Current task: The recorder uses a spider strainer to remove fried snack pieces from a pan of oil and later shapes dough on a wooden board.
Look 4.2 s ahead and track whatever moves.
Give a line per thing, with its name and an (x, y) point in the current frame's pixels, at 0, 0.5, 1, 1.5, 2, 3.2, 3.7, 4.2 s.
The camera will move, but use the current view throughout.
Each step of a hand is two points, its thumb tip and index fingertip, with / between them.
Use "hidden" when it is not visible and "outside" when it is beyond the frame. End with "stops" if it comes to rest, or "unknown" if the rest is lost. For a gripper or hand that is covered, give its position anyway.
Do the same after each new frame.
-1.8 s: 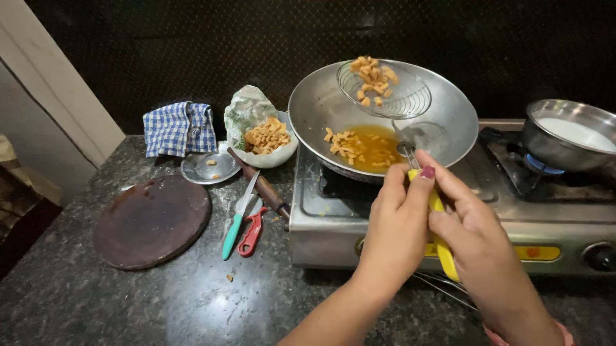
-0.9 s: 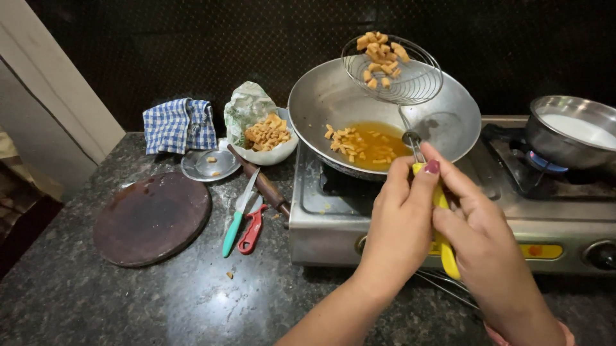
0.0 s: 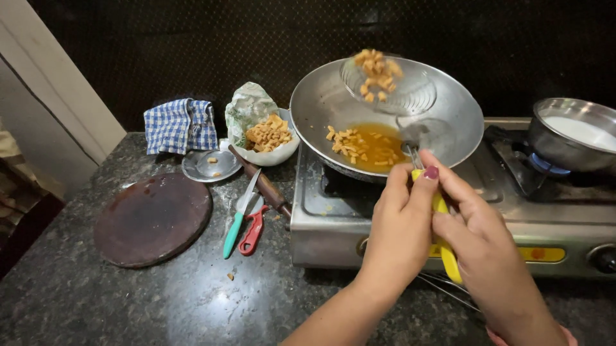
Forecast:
scoop of fried snack pieces: (377, 74) (380, 64) (375, 87) (380, 69) (379, 72) (379, 70) (382, 64) (375, 87)

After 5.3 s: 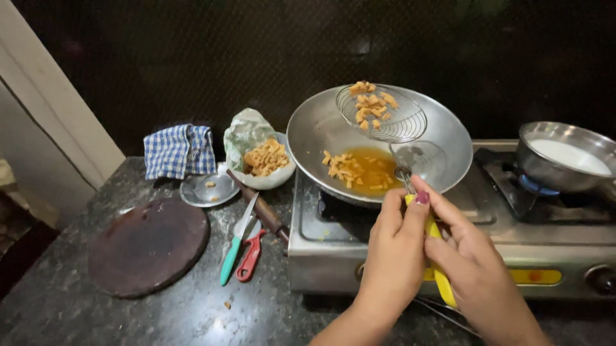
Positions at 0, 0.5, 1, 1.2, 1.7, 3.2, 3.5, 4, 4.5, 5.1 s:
spider strainer with yellow handle: (402, 173) (409, 124) (410, 52) (415, 46) (423, 126) (420, 164) stops
scoop of fried snack pieces: (372, 104) (382, 78) (368, 21) (373, 18) (386, 73) (387, 102) (385, 105) (383, 112) (383, 102) (383, 102)
left hand: (420, 196)/(422, 205) (426, 135)/(436, 150) (438, 54)/(449, 80) (447, 48)/(453, 81) (455, 141)/(449, 155) (446, 186)/(443, 193) (447, 186)/(443, 200) (443, 189)/(436, 200) (443, 186)/(440, 197) (443, 184)/(442, 193)
right hand: (426, 239)/(413, 185) (426, 178)/(417, 143) (444, 82)/(411, 75) (452, 77)/(417, 70) (451, 186)/(436, 149) (442, 225)/(435, 182) (445, 227)/(434, 184) (440, 226)/(434, 188) (440, 227)/(432, 183) (442, 224)/(430, 182)

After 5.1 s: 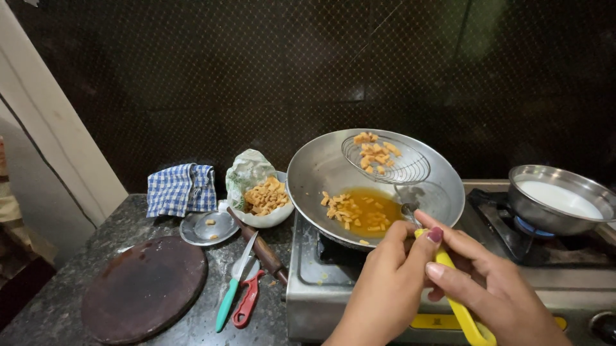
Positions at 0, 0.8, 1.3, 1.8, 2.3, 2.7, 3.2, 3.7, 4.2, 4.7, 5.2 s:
spider strainer with yellow handle: (409, 210) (408, 216) (409, 213) (409, 217) (410, 214) (411, 217) (400, 214) (383, 206) (248, 191) (250, 213) (238, 208)
scoop of fried snack pieces: (376, 153) (376, 165) (377, 155) (377, 165) (378, 156) (378, 163) (369, 154) (354, 156) (228, 147) (239, 178) hidden
left hand: (432, 233)/(433, 240) (431, 236)/(430, 247) (434, 238)/(432, 247) (432, 238)/(432, 248) (434, 238)/(431, 248) (434, 240)/(432, 249) (418, 239)/(417, 246) (322, 214)/(331, 213) (118, 167)/(144, 158) (124, 176)/(145, 171) (139, 175)/(159, 171)
right hand: (435, 269)/(424, 225) (437, 271)/(426, 231) (437, 272)/(422, 228) (436, 273)/(427, 234) (436, 274)/(422, 228) (438, 276)/(427, 233) (424, 278)/(417, 233) (397, 259)/(402, 222) (245, 235)/(262, 199) (253, 252)/(250, 219) (242, 245)/(236, 214)

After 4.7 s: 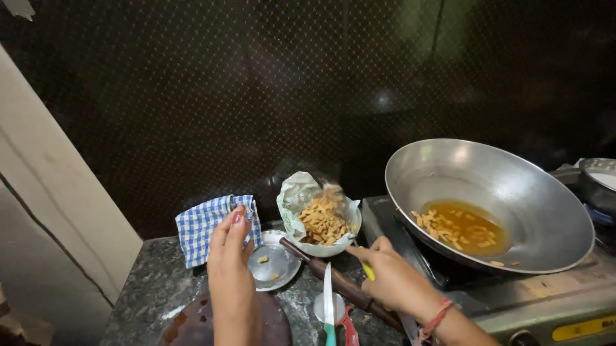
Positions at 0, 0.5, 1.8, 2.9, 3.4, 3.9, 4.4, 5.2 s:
spider strainer with yellow handle: (350, 240) (345, 238) (575, 171) (562, 177) (538, 188) (582, 142) (521, 162) (519, 184)
batch of fried snack pieces: (438, 229) (438, 229) (438, 229) (438, 233) (412, 227) (423, 222) (410, 223) (395, 226)
left hand: (234, 222)/(241, 210) (245, 217)/(252, 206) (327, 195)/(335, 193) (352, 198)/(352, 192) (358, 193)/(359, 194) (359, 198)/(359, 196) (359, 207)/(354, 199) (383, 214)/(375, 206)
right hand: (371, 285)/(348, 246) (365, 280)/(342, 244) outside outside/(593, 156) (587, 179)/(563, 177) outside/(614, 114) (580, 143)/(556, 139) (567, 174)/(550, 168)

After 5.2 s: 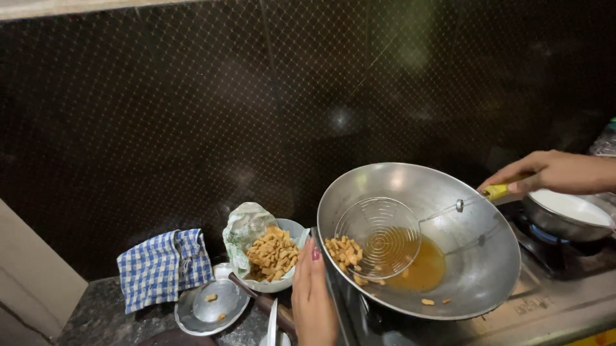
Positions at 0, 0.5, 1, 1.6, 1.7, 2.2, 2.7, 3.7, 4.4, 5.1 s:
spider strainer with yellow handle: (459, 206) (504, 181) (468, 191) (466, 192) (470, 195) (470, 212) (480, 211) (466, 216) (488, 187) (482, 224)
batch of fried snack pieces: (346, 255) (384, 252) (370, 259) (365, 263) (365, 265) (348, 259) (357, 251) (352, 257) (383, 239) (365, 258)
left hand: (312, 256)/(310, 243) (303, 260)/(307, 247) (319, 270)/(309, 255) (297, 280)/(297, 276) (303, 272)/(302, 266) (334, 269)/(323, 269) (320, 267)/(318, 267) (316, 266)/(310, 265) (313, 266)/(307, 264) (326, 268)/(315, 266)
right hand: (500, 194)/(486, 188) (549, 163)/(539, 162) (508, 171)/(501, 168) (510, 168)/(497, 163) (513, 171)/(507, 164) (513, 194)/(507, 196) (518, 195)/(510, 197) (503, 201)/(493, 203) (536, 180)/(525, 180) (527, 217)/(521, 212)

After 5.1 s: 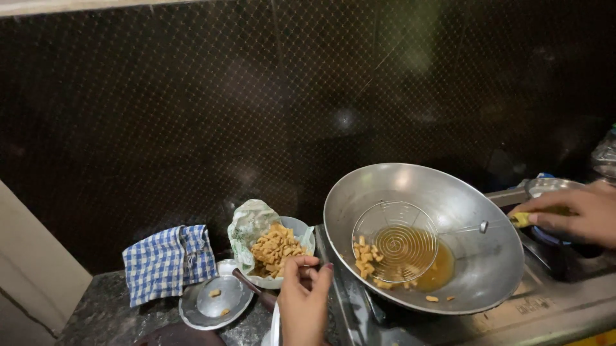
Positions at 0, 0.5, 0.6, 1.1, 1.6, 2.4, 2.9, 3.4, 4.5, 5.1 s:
spider strainer with yellow handle: (483, 227) (480, 229) (494, 208) (504, 224) (475, 247) (506, 219) (497, 223) (481, 261) (523, 204) (491, 273)
batch of fried snack pieces: (366, 259) (363, 257) (381, 241) (388, 265) (353, 256) (392, 239) (394, 236) (361, 264) (420, 212) (367, 265)
left hand: (327, 267)/(316, 265) (339, 270)/(322, 267) (332, 268)/(317, 267) (327, 267)/(315, 268) (342, 272)/(321, 268) (326, 269)/(315, 268) (332, 270)/(319, 270) (348, 274)/(322, 269) (327, 266)/(313, 267) (337, 270)/(317, 269)
right hand: (528, 221)/(522, 215) (528, 221)/(518, 224) (541, 205)/(532, 202) (556, 220)/(537, 211) (525, 242)/(522, 249) (554, 215)/(544, 211) (551, 227)/(533, 208) (531, 261)/(528, 264) (562, 209)/(567, 195) (539, 284)/(531, 280)

